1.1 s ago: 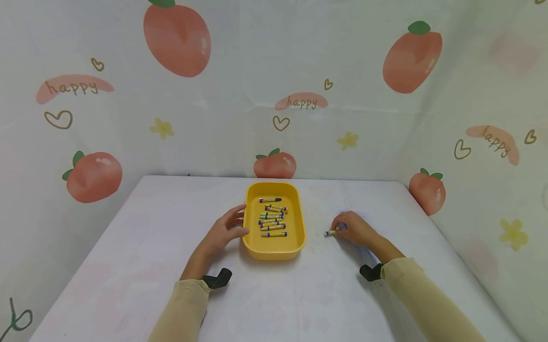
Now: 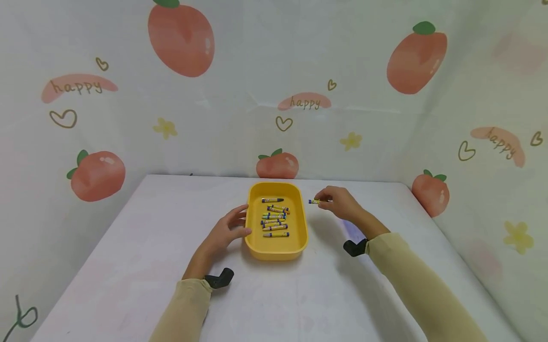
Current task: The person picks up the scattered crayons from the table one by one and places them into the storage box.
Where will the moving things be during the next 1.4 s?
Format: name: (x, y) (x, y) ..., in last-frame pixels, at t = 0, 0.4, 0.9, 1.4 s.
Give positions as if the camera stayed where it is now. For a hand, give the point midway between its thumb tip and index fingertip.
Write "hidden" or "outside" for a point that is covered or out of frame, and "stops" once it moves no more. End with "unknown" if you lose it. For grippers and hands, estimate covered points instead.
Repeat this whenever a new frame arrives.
yellow-wrapped crayon: (317, 201) (309, 198) (293, 196) (277, 205)
right hand: (315, 204) (306, 200) (291, 200) (277, 209)

